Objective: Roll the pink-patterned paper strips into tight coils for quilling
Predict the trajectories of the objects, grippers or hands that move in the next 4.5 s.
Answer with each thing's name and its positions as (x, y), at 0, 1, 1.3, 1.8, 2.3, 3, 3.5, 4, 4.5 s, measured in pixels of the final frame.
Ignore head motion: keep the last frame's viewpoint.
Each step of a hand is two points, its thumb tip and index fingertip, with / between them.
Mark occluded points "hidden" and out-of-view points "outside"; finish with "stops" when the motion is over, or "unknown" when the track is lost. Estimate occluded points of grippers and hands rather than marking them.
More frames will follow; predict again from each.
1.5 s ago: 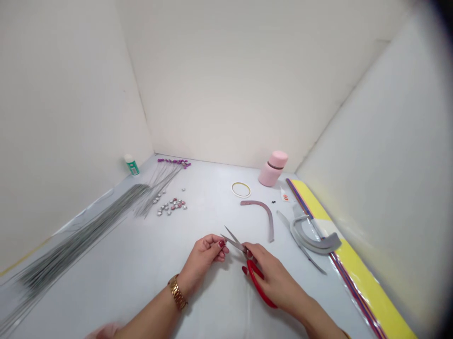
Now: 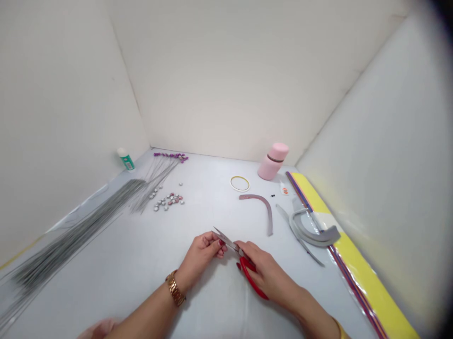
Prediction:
red-handled scissors: (241, 258) (296, 257) stops
left hand: (225, 240)/(226, 246) (224, 238)/(224, 239) (226, 235)/(228, 240) (226, 238)/(228, 241) (224, 242)/(231, 240) (223, 246)/(221, 258) (222, 240)/(222, 254) stops
right hand: (244, 262)/(232, 254) (227, 241)/(225, 251) (229, 234)/(229, 248) (229, 238)/(228, 252) (229, 237)/(227, 250) (227, 243)/(229, 256) (226, 239)/(231, 254) (227, 248)/(223, 256) (226, 243)/(224, 252)

